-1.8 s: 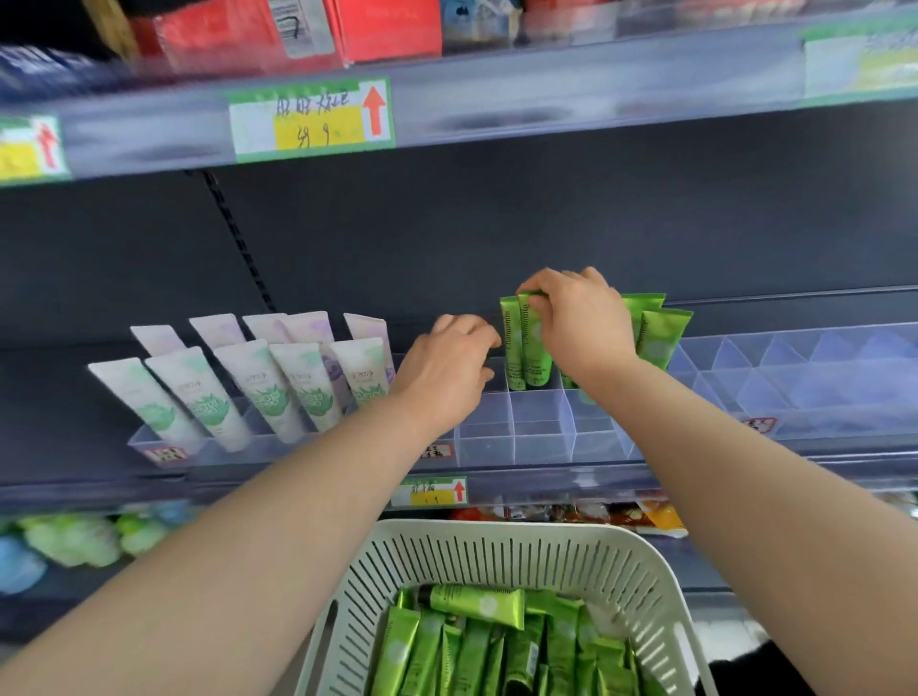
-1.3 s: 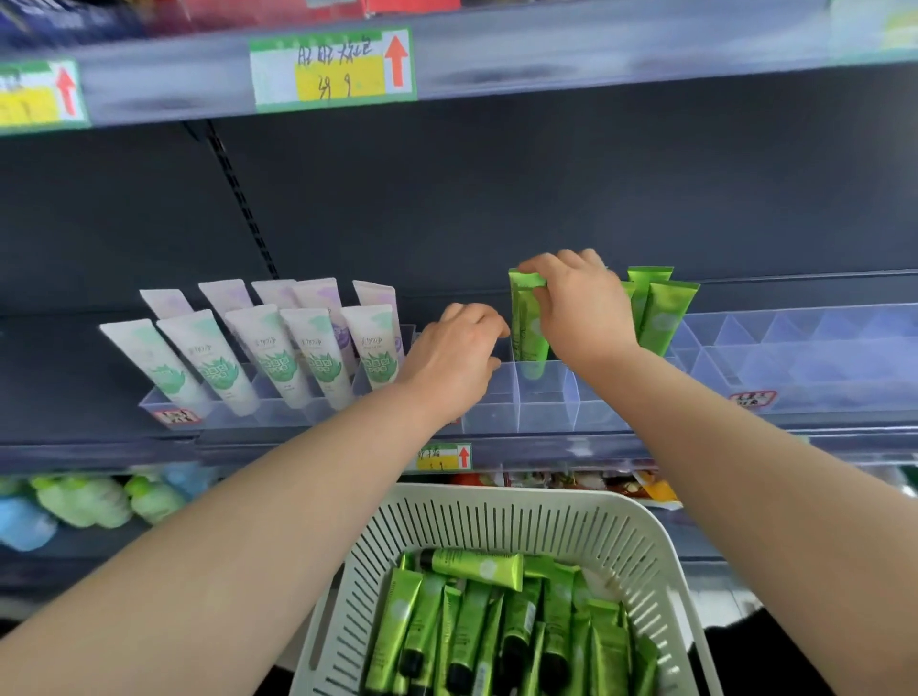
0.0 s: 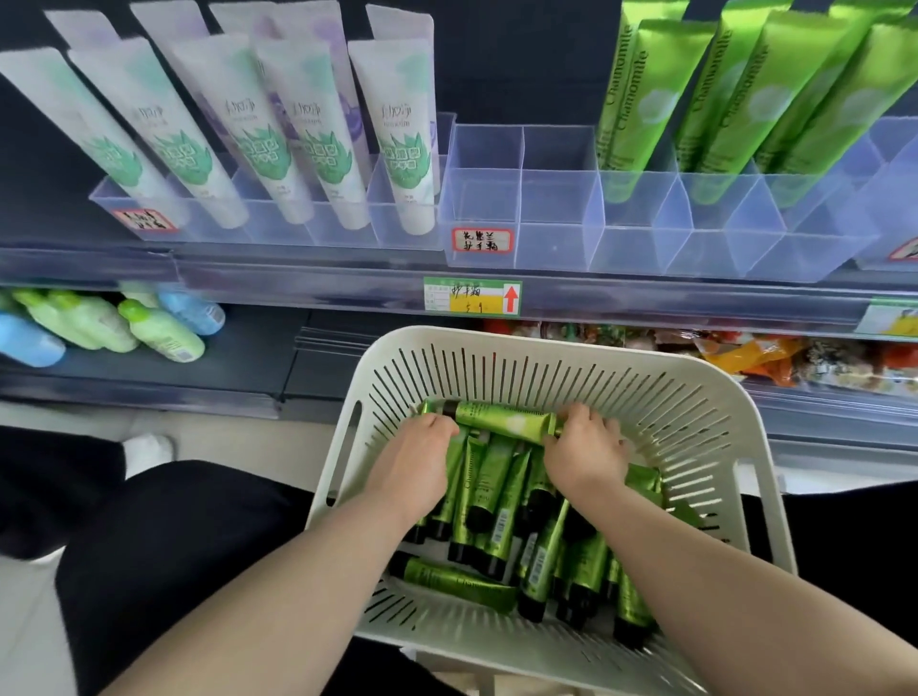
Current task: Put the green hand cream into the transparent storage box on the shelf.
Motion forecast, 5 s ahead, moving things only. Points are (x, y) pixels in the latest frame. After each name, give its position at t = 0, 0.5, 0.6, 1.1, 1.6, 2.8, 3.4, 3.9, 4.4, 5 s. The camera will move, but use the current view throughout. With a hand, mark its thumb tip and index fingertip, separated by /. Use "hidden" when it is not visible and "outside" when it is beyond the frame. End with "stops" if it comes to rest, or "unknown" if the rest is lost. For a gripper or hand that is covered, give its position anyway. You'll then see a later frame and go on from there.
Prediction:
green hand cream tube: (489, 484) (489, 484) (489, 484) (489, 484) (497, 480) (484, 510) (535, 198) (552, 77) (551, 100) (544, 102)
green hand cream tube: (502, 420) (490, 412) (512, 412) (579, 445) (581, 447) (583, 455) (695, 269) (721, 126) (689, 89) (591, 50)
left hand: (439, 447)/(462, 416) (428, 447)/(446, 413) (432, 450)/(446, 416) (447, 472)/(460, 453) (481, 506)/(478, 516) (526, 480)/(494, 436) (542, 115)/(560, 85) outside (548, 19)/outside (486, 139)/(532, 117)
right hand: (552, 433)/(563, 411) (535, 406)/(539, 409) (545, 393)/(552, 395) (570, 393)/(561, 387) (577, 394)/(563, 391) (576, 411)/(558, 399) (744, 189)/(712, 173) outside outside outside

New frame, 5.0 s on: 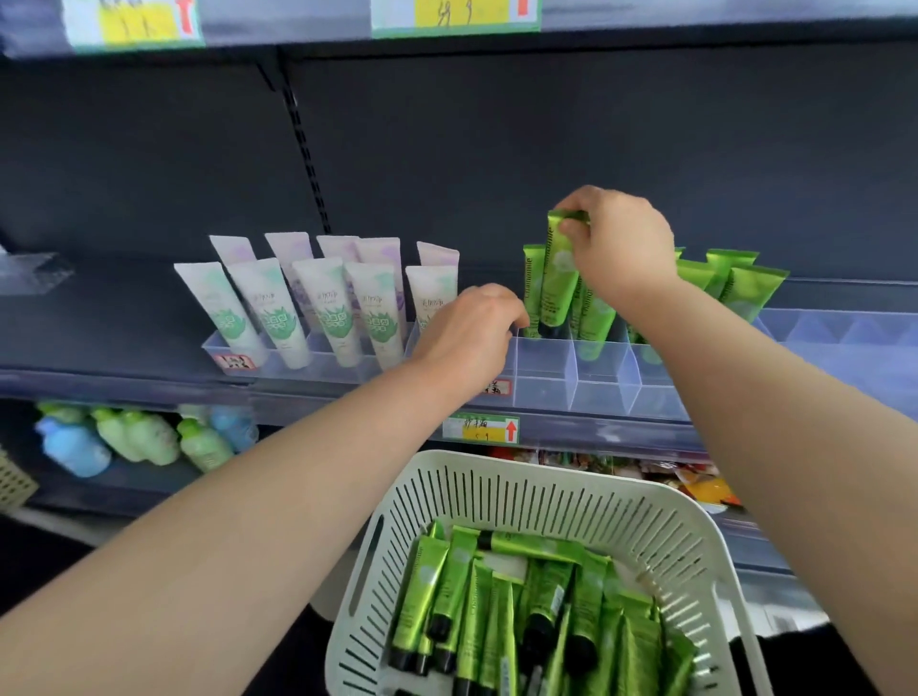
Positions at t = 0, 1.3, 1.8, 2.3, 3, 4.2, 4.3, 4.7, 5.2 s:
green hand cream tube: (559, 273) (548, 298) stops
green hand cream tube: hidden hidden hidden hidden (500, 600) (501, 290) (505, 269) (496, 277) (478, 288)
green hand cream tube: hidden hidden hidden (542, 652) (566, 619) (573, 320) (573, 314) (568, 312) (548, 301)
left hand: (492, 325)/(523, 312) (482, 568)/(500, 556) (474, 579)/(490, 558) (473, 569)/(481, 539) (513, 577)/(488, 558) (464, 231)/(497, 225) (470, 210)/(499, 206) (477, 224)/(498, 230) (465, 233)/(490, 223)
right hand: (572, 216)/(560, 206) (587, 589)/(544, 566) (520, 622)/(553, 612) (509, 630)/(528, 592) (550, 561)/(565, 535) (593, 274)/(585, 252) (594, 266)/(585, 246) (587, 263)/(577, 246) (564, 250)/(554, 238)

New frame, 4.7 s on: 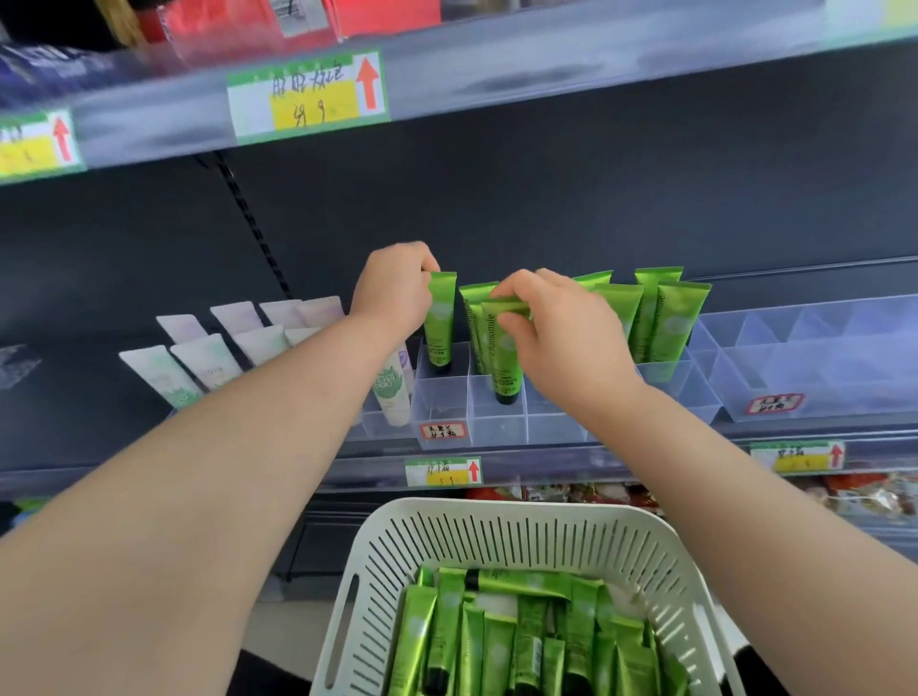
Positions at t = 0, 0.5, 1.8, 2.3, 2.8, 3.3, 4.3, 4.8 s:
green hand cream tube: (439, 320) (423, 333) stops
green hand cream tube: (503, 352) (480, 345) (451, 340) stops
green hand cream tube: hidden hidden hidden hidden hidden hidden (526, 643) (512, 602)
green hand cream tube: outside outside outside outside outside outside (573, 653) (581, 620)
left hand: (409, 274)/(432, 277) (398, 285)/(422, 272) (436, 416)/(449, 399) (478, 605)/(489, 584) (456, 637)/(484, 611) (448, 641)/(473, 613) (518, 653)/(510, 619) (521, 590)/(511, 565)
right hand: (506, 307)/(496, 291) (480, 298)/(471, 287) (493, 388)/(473, 367) (588, 617)/(546, 593) (551, 658)/(541, 646) (569, 659)/(531, 640) (578, 592)/(573, 587) (585, 548)/(581, 547)

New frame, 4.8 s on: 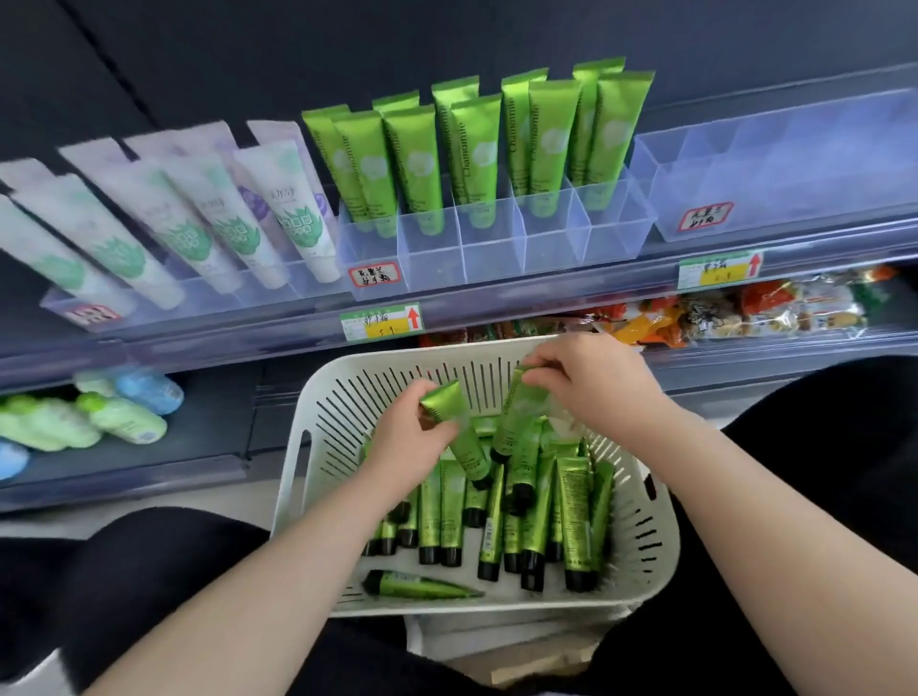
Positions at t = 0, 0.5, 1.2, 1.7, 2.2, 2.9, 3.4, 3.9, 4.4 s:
green hand cream tube: (460, 432) (534, 160) (607, 161) (601, 154) stops
green hand cream tube: (516, 413) (650, 211) (711, 135) (647, 161) (626, 177) stops
green hand cream tube: (525, 462) (525, 462) (525, 462) (525, 462) (525, 462) (525, 462) (525, 462) (491, 526) (491, 523)
left hand: (467, 418)/(457, 398) (514, 103)/(528, 75) (597, 101)/(616, 87) (588, 116)/(608, 101) (546, 185)/(569, 167) (416, 458)/(446, 440) (401, 474)/(427, 449) (402, 473)/(423, 447) (416, 463)/(424, 442)
right hand: (524, 366)/(520, 368) (671, 117)/(647, 119) (735, 31)/(709, 41) (668, 76)/(646, 78) (650, 100)/(632, 83) (546, 425)/(514, 419) (536, 491)/(498, 476) (488, 503)/(505, 453) (496, 512)/(493, 461)

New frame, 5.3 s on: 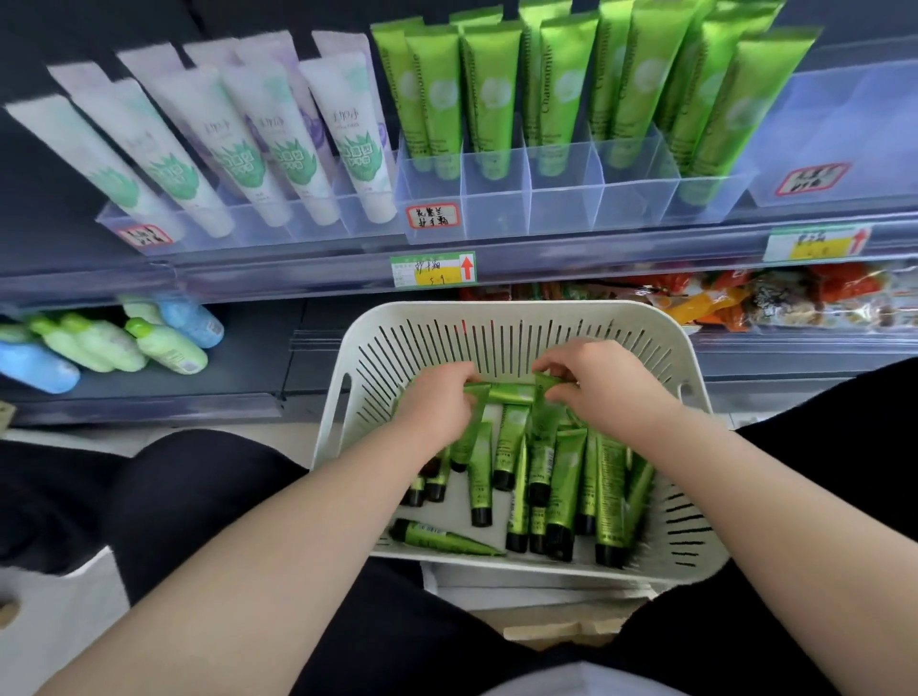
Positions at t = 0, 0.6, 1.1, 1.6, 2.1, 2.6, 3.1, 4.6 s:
green hand cream tube: (468, 425) (621, 80) (638, 102) (624, 107) stops
green hand cream tube: (544, 438) (679, 234) (713, 203) (712, 97) (655, 110) (659, 115) stops
green hand cream tube: (610, 499) (610, 499) (610, 499) (610, 499) (610, 499) (610, 499) (610, 499) (629, 414)
left hand: (472, 396)/(484, 386) (600, 10)/outside (634, 31)/(655, 4) (605, 60)/(630, 51) (557, 97)/(584, 84) (546, 139)/(571, 128) (460, 358)/(486, 346) (545, 437)/(578, 418)
right hand: (547, 394)/(531, 367) (713, 173)/(693, 152) (753, 124)/(725, 106) outside (701, 15)/outside (677, 80)/(632, 34) (600, 369)/(558, 346) (626, 381)/(596, 363)

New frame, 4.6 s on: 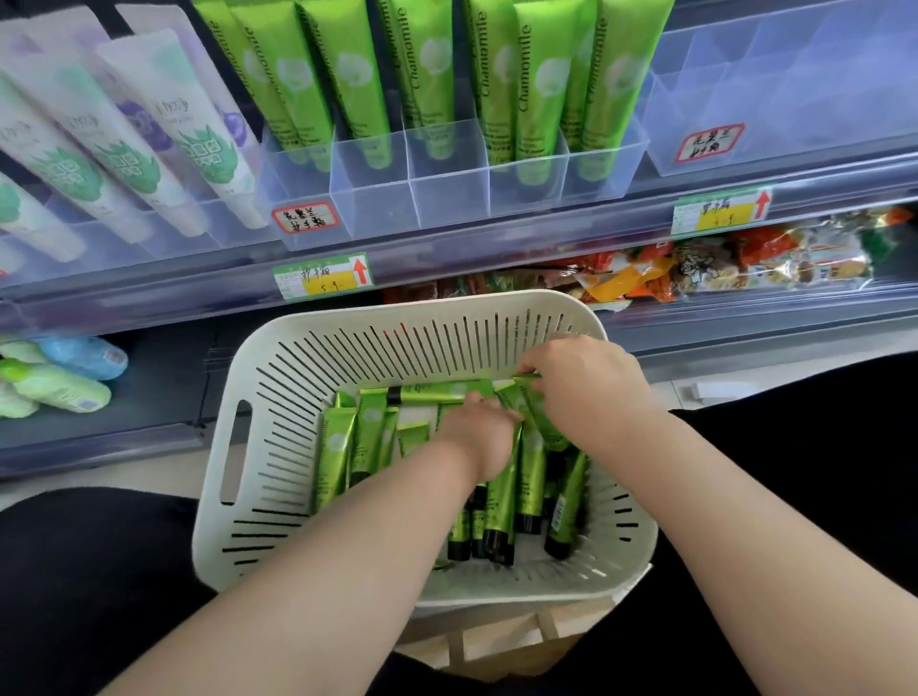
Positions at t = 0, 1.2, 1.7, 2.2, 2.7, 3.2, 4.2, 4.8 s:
green hand cream tube: (485, 452) (431, 403) (356, 90) (432, 99) stops
green hand cream tube: (544, 415) (502, 385) (500, 152) (525, 160) (487, 84) (455, 105) (476, 109) (476, 109)
left hand: (476, 439)/(512, 412) (438, 383)/(427, 368) outside (400, 3)/outside outside (336, 99)/(365, 77) (373, 387)/(389, 368) (372, 428)/(385, 404)
right hand: (543, 377)/(513, 359) (501, 337)/(469, 321) (525, 44)/(469, 5) (555, 59)/(509, 28) outside (465, 24)/outside (478, 394)/(435, 375) (449, 452)/(453, 454)

